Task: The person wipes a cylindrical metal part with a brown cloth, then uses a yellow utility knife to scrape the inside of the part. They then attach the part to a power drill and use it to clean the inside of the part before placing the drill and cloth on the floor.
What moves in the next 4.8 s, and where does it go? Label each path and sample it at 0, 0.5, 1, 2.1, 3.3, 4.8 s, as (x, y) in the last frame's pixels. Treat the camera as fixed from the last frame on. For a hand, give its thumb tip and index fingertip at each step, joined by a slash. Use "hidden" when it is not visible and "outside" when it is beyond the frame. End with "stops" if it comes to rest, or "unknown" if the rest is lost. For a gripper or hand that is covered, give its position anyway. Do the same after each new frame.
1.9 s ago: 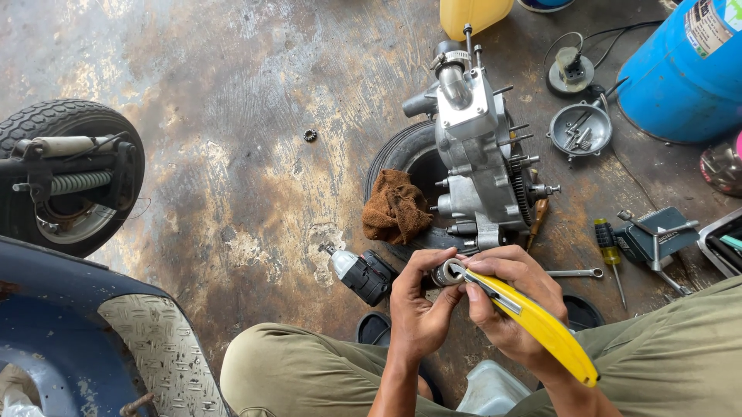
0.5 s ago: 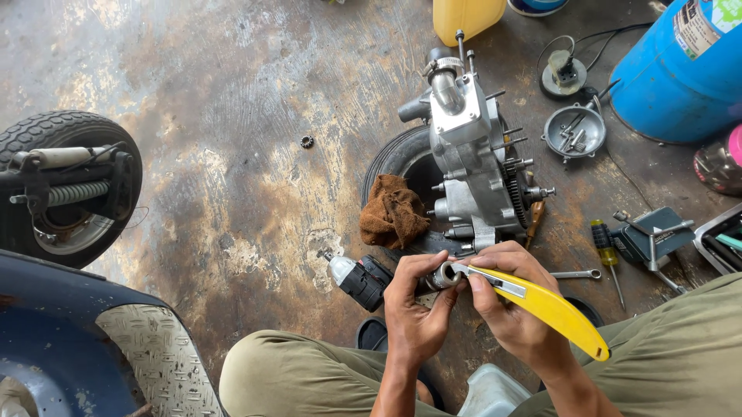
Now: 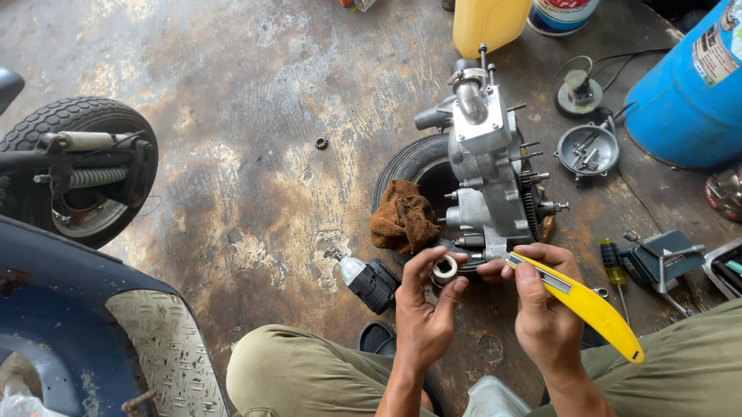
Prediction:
silver cylindrical metal socket: (444, 271) (429, 284) (434, 277) (432, 264) (456, 266) (459, 266)
yellow utility knife: (580, 301) (572, 303) (552, 304) (494, 302) (508, 301) (508, 302)
left hand: (464, 284)/(444, 250) (409, 262)/(424, 250) (410, 261)/(416, 255) (437, 272)/(417, 249) (428, 269)/(443, 247) (427, 270)/(460, 238)
right hand: (524, 269)/(519, 252) (517, 271)/(514, 252) (509, 272)/(515, 246) (457, 278)/(459, 247) (468, 281)/(477, 254) (471, 279)/(477, 257)

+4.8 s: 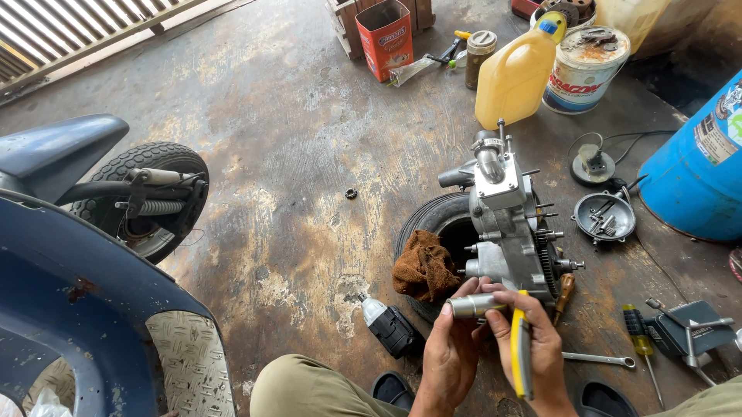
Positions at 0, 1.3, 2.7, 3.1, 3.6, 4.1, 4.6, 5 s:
silver cylindrical metal socket: (475, 306) (470, 314) (477, 311) (491, 311) (473, 315) (482, 317) (481, 310) (466, 312)
yellow utility knife: (522, 344) (500, 353) (504, 356) (525, 359) (528, 358) (530, 352) (524, 353) (507, 355)
left hand: (446, 306)/(477, 281) (469, 314)/(473, 285) (462, 302)/(477, 287) (469, 309)/(489, 295) (464, 309)/(474, 307) (465, 308)/(486, 313) (489, 331)/(481, 298) (475, 325)/(468, 301)
right hand: (487, 319)/(492, 299) (481, 335)/(473, 301) (482, 337)/(481, 305) (481, 331)/(497, 296) (486, 328)/(499, 313) (492, 321)/(496, 309) (487, 320)/(492, 310) (480, 326)/(482, 310)

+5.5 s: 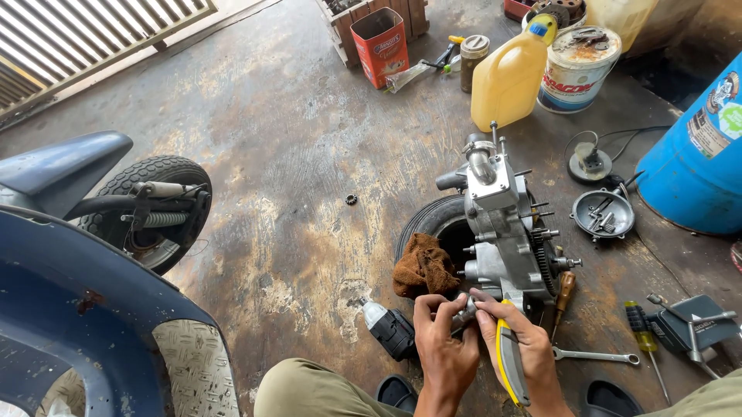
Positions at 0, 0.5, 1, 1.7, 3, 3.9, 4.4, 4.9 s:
silver cylindrical metal socket: (464, 314) (463, 316) (429, 289) (362, 269) (430, 290) (441, 297) (441, 286) (447, 291)
yellow utility knife: (509, 353) (506, 352) (558, 347) (458, 339) hidden hidden hidden (477, 361)
left hand: (470, 323)/(461, 300) (470, 324)/(461, 306) (445, 303)/(435, 282) (353, 264)/(344, 239) (413, 276)/(416, 263) (387, 292)/(349, 289) (389, 319)/(349, 289) (372, 352)/(367, 301)
right hand: (478, 322)/(473, 305) (475, 326)/(475, 312) (529, 303)/(529, 278) (461, 359)/(464, 341) (465, 344)/(460, 348) (434, 314)/(439, 279) (437, 297)/(443, 265) (445, 292)/(443, 274)

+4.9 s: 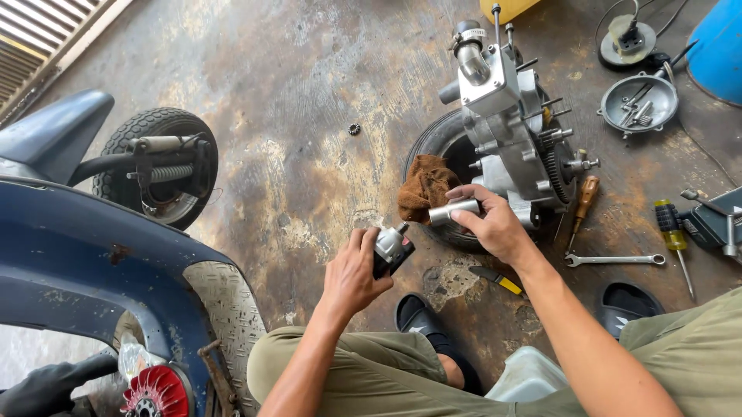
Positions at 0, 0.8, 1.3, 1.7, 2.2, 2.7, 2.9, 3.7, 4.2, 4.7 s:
silver cylindrical metal socket: (454, 212) (441, 232) (440, 239) (439, 236) (444, 243) (443, 248) (443, 253) (445, 248) (445, 250) (454, 245)
black and silver cordless drill: (387, 251) (359, 256) (355, 256) (350, 257) (351, 261) (353, 263) (356, 262) (349, 266) (345, 272) (343, 264)
left hand: (384, 276)/(374, 230) (393, 277)/(387, 237) (391, 277)/(388, 239) (384, 277)/(384, 238) (385, 281)/(387, 244) (389, 284)/(389, 244) (387, 283)/(392, 246) (389, 282)/(390, 245) stops
right hand: (452, 212)/(450, 194) (439, 222)/(436, 227) (438, 215)/(446, 246) (433, 233)/(434, 237) (435, 242)/(436, 244) (436, 246)/(437, 255) (432, 237)/(445, 263) (439, 262)/(435, 249) (439, 249)/(436, 251) (447, 238)/(443, 245)

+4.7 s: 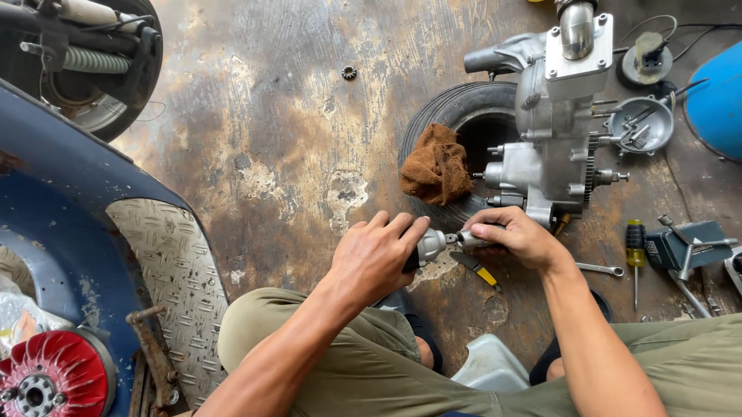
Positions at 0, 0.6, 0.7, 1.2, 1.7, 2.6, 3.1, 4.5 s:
silver cylindrical metal socket: (480, 236) (479, 234) (478, 233) (474, 231) (472, 237) (465, 233) (424, 191) (368, 144)
black and silver cordless drill: (415, 250) (416, 251) (416, 250) (414, 249) (410, 252) (412, 250) (376, 224) (361, 198)
left hand: (405, 264)/(422, 219) (405, 267)/(419, 219) (405, 266)/(421, 219) (406, 265)/(420, 221) (404, 268)/(420, 224) (409, 262)/(426, 221) (384, 238)/(374, 199) (370, 191)/(341, 171)
right hand: (475, 227)/(465, 233) (472, 236)/(462, 230) (468, 237)/(460, 231) (465, 240)/(458, 233) (459, 239)/(454, 233) (454, 235)/(448, 234) (478, 185)/(472, 175) (447, 216)/(443, 209)

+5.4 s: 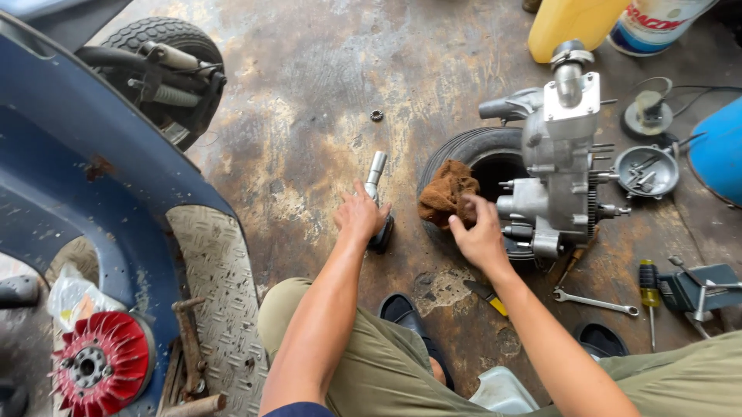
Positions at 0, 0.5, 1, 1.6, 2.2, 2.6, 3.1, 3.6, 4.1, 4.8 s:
silver cylindrical metal socket: (377, 168) (375, 169) (374, 161) (391, 156) (386, 134) stops
black and silver cordless drill: (376, 220) (374, 220) (372, 219) (374, 207) (383, 186) stops
brown cloth: (448, 193) (444, 196) (438, 228) (446, 232) (447, 230) (448, 228) (451, 215) (458, 227) (458, 226) hidden
left hand: (389, 205)/(355, 182) (386, 211)/(352, 184) (374, 147)/(394, 160) (389, 195)/(365, 180) (396, 174)/(366, 165) (395, 173)/(361, 158) (438, 162)/(424, 165) (451, 182)/(439, 184) (448, 183)/(439, 188) (470, 187)/(440, 179)
right hand: (452, 220)/(464, 198) (453, 219)/(462, 198) (458, 236)/(455, 220) (465, 236)/(464, 222) (465, 236)/(465, 220) (464, 234)/(465, 217) (468, 223)/(467, 199) (474, 218)/(446, 203) (463, 212)/(453, 192) (469, 212)/(454, 195)

